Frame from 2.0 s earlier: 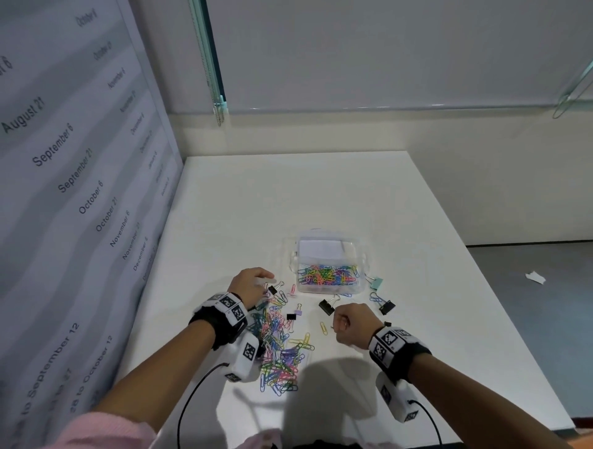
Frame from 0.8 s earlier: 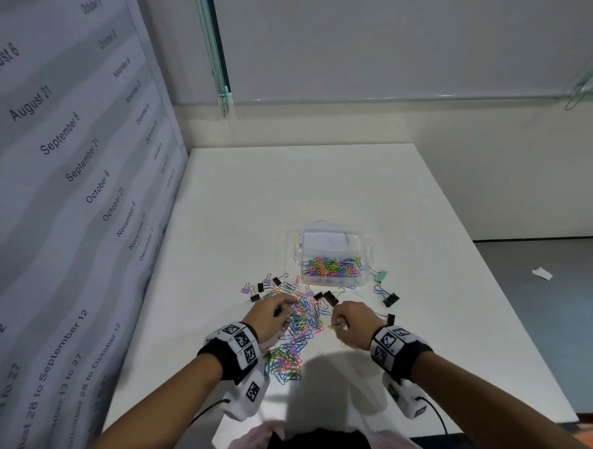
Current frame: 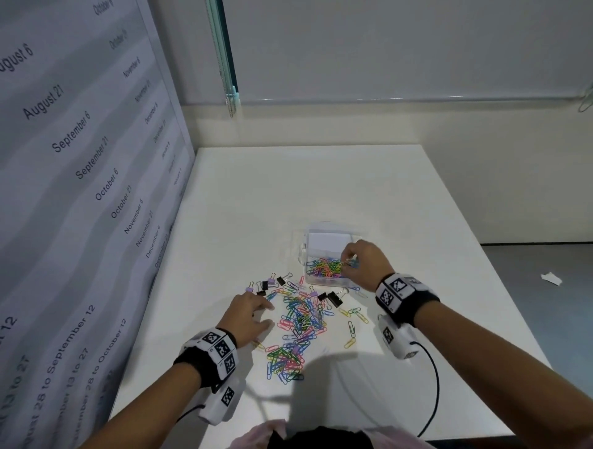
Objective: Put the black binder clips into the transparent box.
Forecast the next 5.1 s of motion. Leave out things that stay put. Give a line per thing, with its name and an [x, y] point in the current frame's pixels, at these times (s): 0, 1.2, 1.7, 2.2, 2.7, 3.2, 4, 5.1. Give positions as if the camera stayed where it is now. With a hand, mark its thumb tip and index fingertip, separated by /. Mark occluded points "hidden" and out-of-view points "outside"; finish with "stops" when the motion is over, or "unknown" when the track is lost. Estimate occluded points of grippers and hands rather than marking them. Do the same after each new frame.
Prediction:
bunch of colored paper clips: [296, 331] [314, 333] [314, 330] [314, 330] [313, 335] [314, 336] [317, 337] [302, 339]
left hand: [272, 320]/[273, 307] [298, 313]/[303, 317] [307, 272]/[315, 273] [315, 270]/[327, 264] [322, 325]/[321, 306] [311, 323]/[311, 317] [312, 263]/[323, 265] [299, 362]/[302, 315]
right hand: [345, 269]/[343, 264] [348, 267]/[338, 263] [367, 270]/[353, 268] [337, 343]/[336, 327] [346, 331]/[343, 331] [348, 331]/[343, 323] [343, 311]/[333, 311] [321, 362]/[316, 321]

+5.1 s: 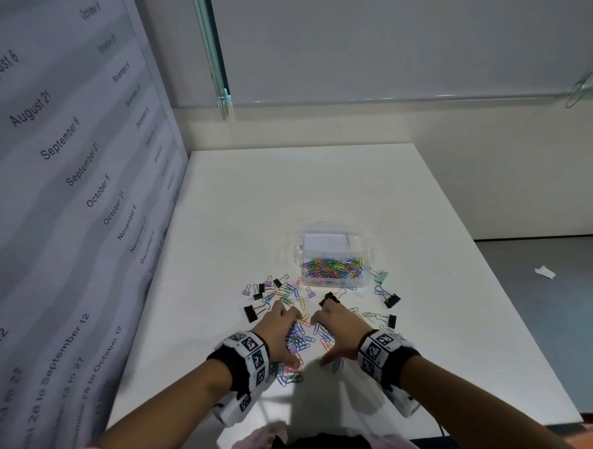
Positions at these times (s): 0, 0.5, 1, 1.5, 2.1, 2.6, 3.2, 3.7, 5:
bunch of colored paper clips: [300, 341] [299, 344] [293, 348] [295, 347] [299, 348] [303, 345] [302, 359] [294, 345] [307, 340]
left hand: [298, 364]/[299, 316] [295, 319]/[297, 314] [291, 319]/[282, 323] [288, 305]/[290, 319] [312, 314]/[308, 329] [310, 316]/[316, 311] [319, 262]/[325, 259] [280, 371]/[291, 312] [292, 321]/[299, 324]
right hand: [320, 363]/[314, 322] [327, 338]/[320, 321] [334, 346]/[327, 347] [346, 253]/[341, 253] [313, 323]/[315, 320] [319, 308]/[319, 297] [368, 309]/[364, 314] [336, 338]/[324, 321] [339, 302]/[329, 300]

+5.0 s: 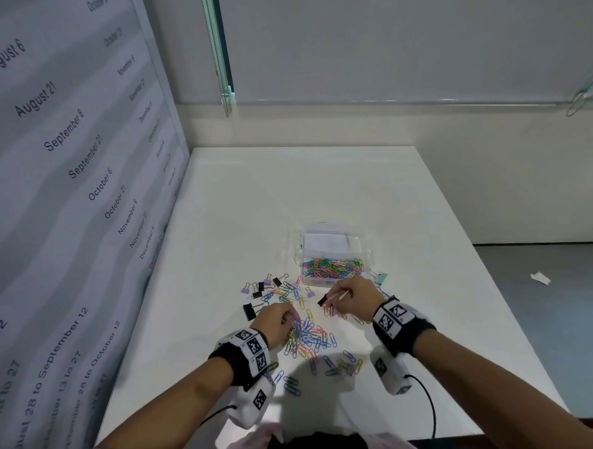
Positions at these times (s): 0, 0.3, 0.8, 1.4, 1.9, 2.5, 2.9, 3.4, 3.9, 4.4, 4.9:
left hand: [291, 320]/[298, 323] [288, 301]/[302, 304] [286, 308]/[301, 308] [286, 302]/[300, 302] [303, 250]/[313, 248] [292, 276]/[299, 275] [278, 323]/[290, 301] [292, 377]/[291, 313] [304, 347]/[302, 330] [290, 309]/[297, 309] [315, 257]/[320, 255]
right hand: [339, 302]/[329, 300] [357, 264]/[341, 263] [345, 269]/[334, 263] [331, 270]/[324, 263] [348, 291]/[344, 278] [351, 293]/[333, 271] [321, 302]/[304, 294] [314, 355]/[308, 318] [313, 341]/[311, 336] [351, 270]/[340, 262] [332, 332]/[324, 317]

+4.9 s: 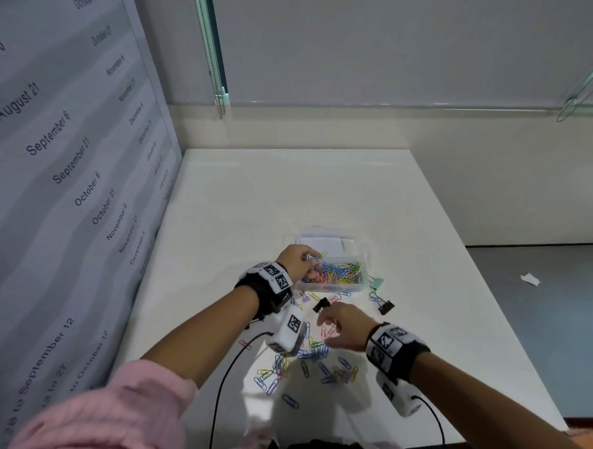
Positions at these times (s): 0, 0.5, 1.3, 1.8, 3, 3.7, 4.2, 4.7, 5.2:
bunch of colored paper clips: [313, 353] [298, 356] [313, 369] [313, 368] [315, 369] [317, 364] [311, 363] [322, 352] [322, 352]
left hand: [310, 262]/[315, 260] [294, 277]/[313, 264] [285, 361]/[290, 349] [298, 376]/[300, 346] [287, 410]/[299, 342] [291, 385]/[301, 341] [306, 377]/[311, 345] [298, 348]/[305, 344] [293, 316]/[301, 317]
right hand: [327, 339]/[319, 323] [291, 379]/[281, 329] [331, 297]/[325, 297] [346, 284]/[333, 285] [337, 380]/[343, 365] [354, 372]/[350, 350] [318, 367]/[317, 348] [340, 284]/[335, 282] [342, 295]/[331, 294]

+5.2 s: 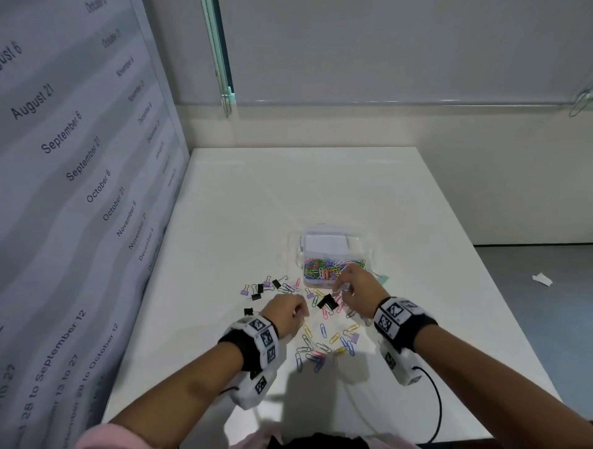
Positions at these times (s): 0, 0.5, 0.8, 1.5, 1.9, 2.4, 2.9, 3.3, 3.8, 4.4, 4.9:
large black binder clip: [331, 302] [326, 315] [323, 315] [368, 301] stops
left hand: [297, 311]/[305, 313] [323, 254]/[330, 248] [307, 280]/[319, 277] [313, 313]/[308, 305] [272, 285]/[261, 284] [288, 302]/[293, 285] [306, 335]/[313, 313] [297, 347]/[284, 306] [311, 320]/[307, 286] [304, 352]/[309, 316] [318, 363]/[309, 325]
right hand: [346, 291]/[335, 290] [336, 319]/[331, 309] [328, 323]/[320, 306] [361, 310]/[364, 292] [327, 308]/[311, 294] [322, 314]/[314, 309] [359, 310]/[353, 305] [346, 308]/[343, 299] [332, 343]/[315, 328] [331, 342]/[313, 323] [313, 365]/[310, 323]

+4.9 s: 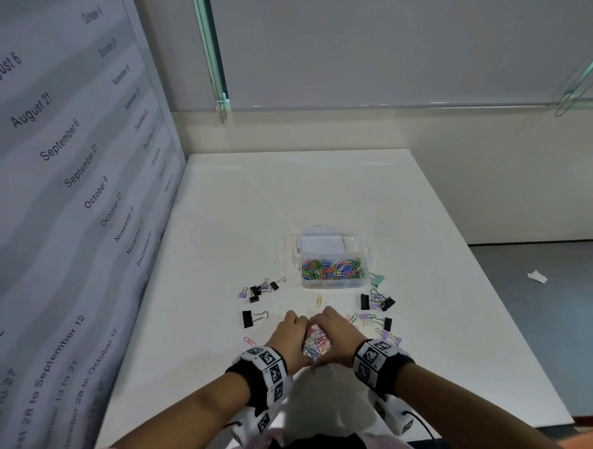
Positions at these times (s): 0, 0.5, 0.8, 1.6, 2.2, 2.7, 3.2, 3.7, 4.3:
transparent plastic box: [330, 260] [330, 260] [330, 260] [322, 274] [322, 268] stops
left hand: [317, 363]/[307, 326] [301, 328]/[301, 322] [302, 299]/[304, 295] [300, 286]/[307, 284] [307, 305]/[317, 304] [321, 331]/[324, 294] [308, 356]/[319, 328] [303, 361]/[309, 325] [312, 347]/[310, 330]
right hand: [312, 365]/[308, 324] [338, 290]/[329, 292] [343, 270]/[337, 264] [342, 310]/[332, 300] [348, 350]/[343, 336] [354, 337]/[349, 323] [335, 338]/[326, 332] [328, 373]/[319, 324] [334, 301]/[330, 299]

